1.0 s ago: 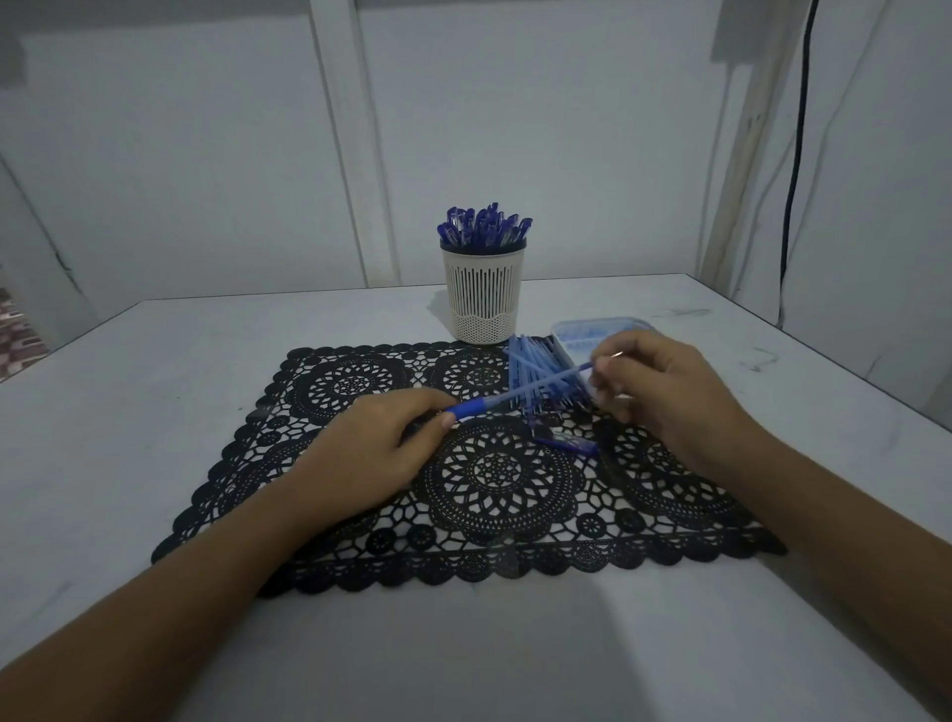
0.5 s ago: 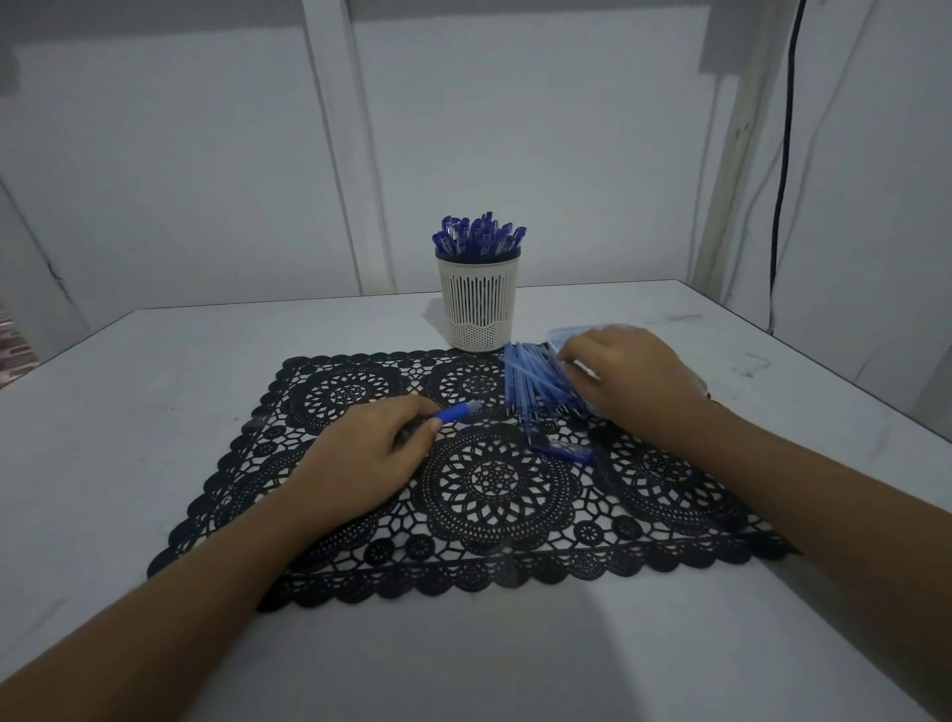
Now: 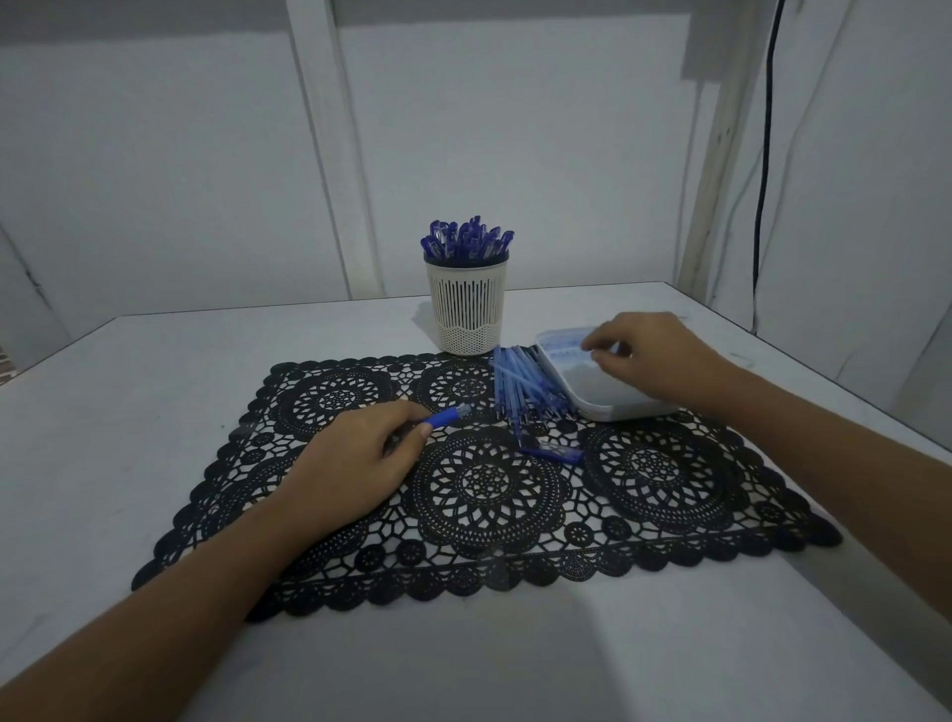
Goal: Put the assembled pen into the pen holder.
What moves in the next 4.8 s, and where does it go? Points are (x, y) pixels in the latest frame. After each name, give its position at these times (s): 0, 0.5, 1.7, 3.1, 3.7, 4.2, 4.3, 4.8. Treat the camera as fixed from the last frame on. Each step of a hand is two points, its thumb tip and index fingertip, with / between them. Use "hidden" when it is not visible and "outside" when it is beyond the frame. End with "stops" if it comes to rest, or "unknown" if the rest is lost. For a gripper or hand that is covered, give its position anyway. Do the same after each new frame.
pen barrel with blue grip: (431, 421) (433, 424) (433, 419) (472, 443) (455, 432) (459, 434) (464, 435) (475, 441)
dark blue ink refill: hidden (624, 361) (541, 403) (514, 434) (504, 420) (506, 418) (506, 421) hidden
left hand: (428, 425)/(441, 416) (430, 427)/(442, 417) (431, 424)/(445, 418) (468, 446)/(479, 435) (453, 436)/(466, 426) (455, 437)/(469, 426) (461, 438)/(471, 428) (474, 444)/(486, 433)
right hand: (592, 348)/(577, 339) (636, 366)/(639, 365) (575, 410)/(548, 397) (513, 437)/(506, 427) (516, 465)/(509, 461) (527, 414)/(520, 404) (519, 419)/(513, 409) (515, 435)/(513, 429)

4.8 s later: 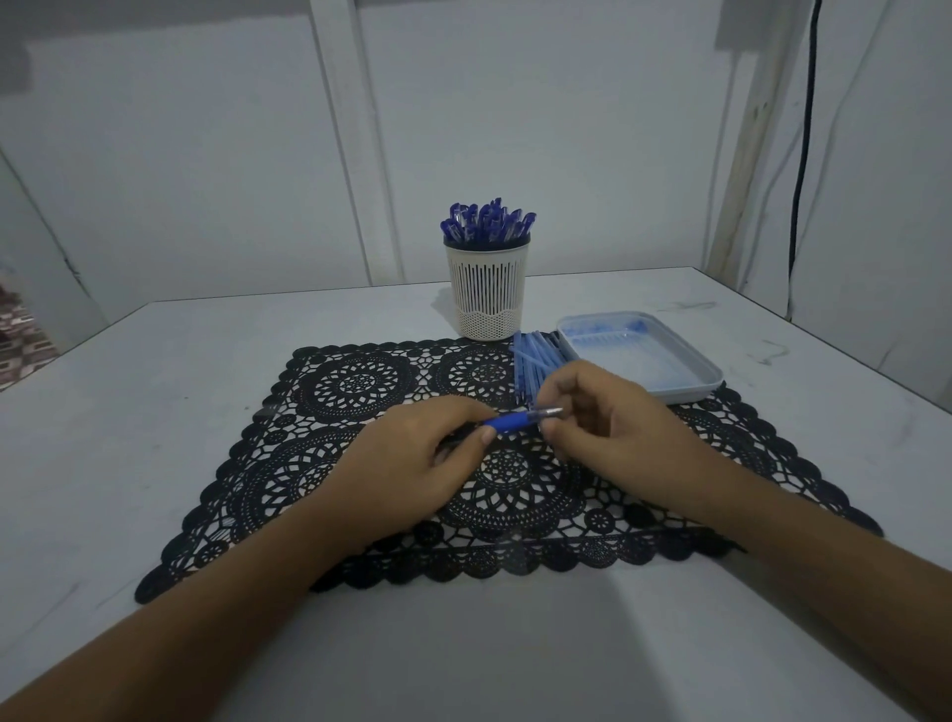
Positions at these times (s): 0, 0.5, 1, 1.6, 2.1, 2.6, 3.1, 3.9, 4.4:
pen barrel with blue grip: (494, 424) (502, 433) (501, 431) (481, 417) (476, 420) (497, 426) (501, 406) (470, 162) (475, 229)
blue and clear pen cap: (571, 437) (571, 437) (571, 437) (571, 437) (565, 413) (552, 412) (543, 395) (466, 121) (471, 209)
small silver pen tip cone: (550, 412) (549, 424) (548, 423) (533, 405) (527, 407) hidden hidden hidden hidden
left hand: (492, 427)/(505, 417) (504, 434)/(513, 424) (498, 434)/(510, 419) (478, 423)/(490, 409) (475, 423)/(486, 410) (495, 425)/(510, 412) (504, 412)/(506, 395) (461, 154)/(458, 75) (479, 206)/(485, 203)
right hand: (535, 418)/(532, 413) (536, 400)/(540, 425) (537, 408)/(555, 446) (558, 390)/(569, 416) (556, 423)/(553, 410) (539, 422)/(530, 406) (535, 403)/(523, 347) (535, 433)/(510, 387) (535, 429)/(514, 386)

